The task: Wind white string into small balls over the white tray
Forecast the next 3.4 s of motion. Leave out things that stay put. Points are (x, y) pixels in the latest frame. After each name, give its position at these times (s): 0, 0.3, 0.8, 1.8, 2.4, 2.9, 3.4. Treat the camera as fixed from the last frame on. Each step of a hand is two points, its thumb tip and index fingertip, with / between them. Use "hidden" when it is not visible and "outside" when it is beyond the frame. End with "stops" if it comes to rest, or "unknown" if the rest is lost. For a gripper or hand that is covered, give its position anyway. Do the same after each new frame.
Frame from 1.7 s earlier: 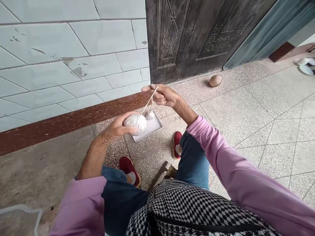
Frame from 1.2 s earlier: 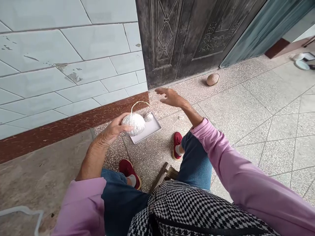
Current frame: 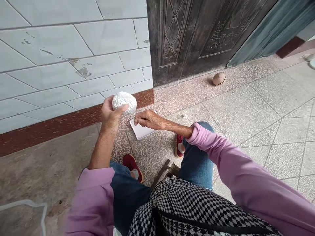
large white string ball: (125, 103) (138, 113) (145, 112) (127, 106) (146, 113) (129, 100) (131, 107)
left hand: (128, 103)/(118, 97) (141, 114)/(137, 106) (149, 114)/(147, 105) (134, 108)/(124, 100) (146, 115)/(146, 106) (122, 99)/(126, 96) (134, 108)/(128, 100)
right hand: (133, 120)/(137, 125) (136, 101)/(146, 106) (134, 96)/(147, 100) (134, 120)/(139, 125) (137, 96)/(150, 100) (136, 103)/(141, 108) (135, 108)/(142, 112)

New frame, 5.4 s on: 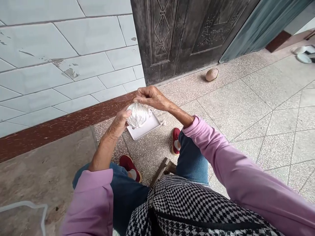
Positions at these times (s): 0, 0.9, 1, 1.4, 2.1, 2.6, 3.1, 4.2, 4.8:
large white string ball: (138, 115) (120, 103) (113, 102) (121, 106) (136, 112) (111, 102) hidden (113, 104) (130, 112)
left hand: (132, 108)/(138, 107) (108, 100)/(114, 92) (103, 98)/(109, 95) (122, 104)/(115, 99) (136, 111)/(137, 104) (99, 96)/(110, 96) unknown
right hand: (126, 99)/(143, 101) (122, 97)/(134, 104) (125, 108)/(132, 112) (124, 110)/(135, 113) (125, 94)/(140, 97) (122, 115)/(131, 119) (125, 103)/(141, 107) (119, 112)/(129, 117) (125, 94)/(140, 100)

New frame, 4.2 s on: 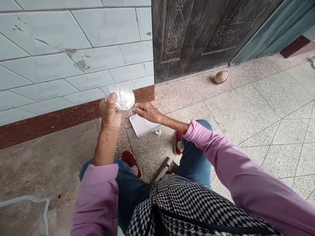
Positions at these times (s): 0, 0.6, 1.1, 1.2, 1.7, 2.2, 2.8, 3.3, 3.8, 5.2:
large white string ball: (122, 99) (138, 109) (143, 110) (142, 110) (124, 101) (135, 107) (139, 111) (123, 99) hidden (127, 102)
left hand: (116, 93)/(119, 93) (141, 110)/(137, 98) (144, 109)/(142, 101) (144, 107)/(142, 101) (114, 93)/(117, 94) (139, 106)/(130, 99) (134, 107)/(138, 103) (112, 91)/(122, 92) unknown
right hand: (126, 108)/(136, 114) (136, 90)/(149, 98) (134, 94)/(147, 98) (133, 92)/(145, 98) (133, 108)/(138, 113) (134, 105)/(143, 109) (129, 89)/(144, 97) (133, 110)/(138, 115) (136, 101)/(147, 106) (147, 100)/(142, 96)

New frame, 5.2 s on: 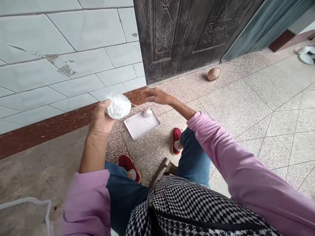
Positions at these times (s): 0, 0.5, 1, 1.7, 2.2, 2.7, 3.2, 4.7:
large white string ball: (118, 106) (123, 110) (126, 106) (128, 111) (135, 110) (135, 109) (119, 102) (120, 99)
left hand: (110, 98)/(112, 98) (119, 108)/(121, 99) (127, 110)/(123, 103) (129, 110)/(127, 103) (133, 109)/(133, 101) (134, 109)/(135, 99) (109, 98)/(116, 96) (104, 94)/(115, 90)
right hand: (139, 102)/(134, 99) (132, 106)/(125, 97) (131, 102)/(129, 102) (134, 98)/(142, 100) (129, 86)/(141, 92) (125, 86)/(137, 95) (131, 110)/(133, 115) (129, 100)/(134, 104)

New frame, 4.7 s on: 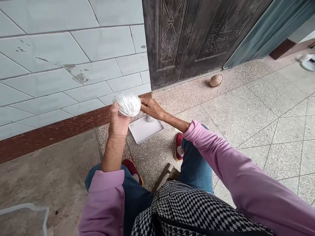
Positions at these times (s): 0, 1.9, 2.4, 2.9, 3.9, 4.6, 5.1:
large white string ball: (128, 104) (128, 106) (119, 103) (126, 107) (139, 113) (139, 114) (141, 116)
left hand: (115, 100)/(124, 96) (125, 101)/(123, 102) (107, 100)/(116, 97) unknown

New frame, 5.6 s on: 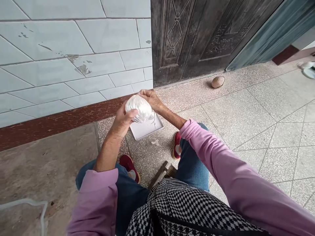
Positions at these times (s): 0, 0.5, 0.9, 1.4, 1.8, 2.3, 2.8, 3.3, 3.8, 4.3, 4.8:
large white string ball: (138, 109) (123, 104) (141, 117) (127, 105) (124, 106) (143, 118) (124, 103) (122, 104) (143, 116) (133, 119) (105, 120)
left hand: (136, 108)/(136, 100) (127, 105)/(118, 100) (139, 112)/(143, 111) (110, 95)/(124, 97) (127, 102)/(119, 99) (144, 115)/(146, 111) (108, 95)/(125, 96) (123, 99)/(117, 96) (144, 115)/(141, 109) (140, 119)/(134, 112) (117, 122)/(103, 115)
right hand: (127, 90)/(139, 99) (128, 113)/(137, 117) (130, 99)/(145, 103) (133, 108)/(140, 112) (133, 116)/(137, 120) (133, 101)/(150, 104) (129, 105)/(139, 111) (132, 121)/(138, 125) (135, 109)/(148, 110) (164, 90)/(167, 90) unknown

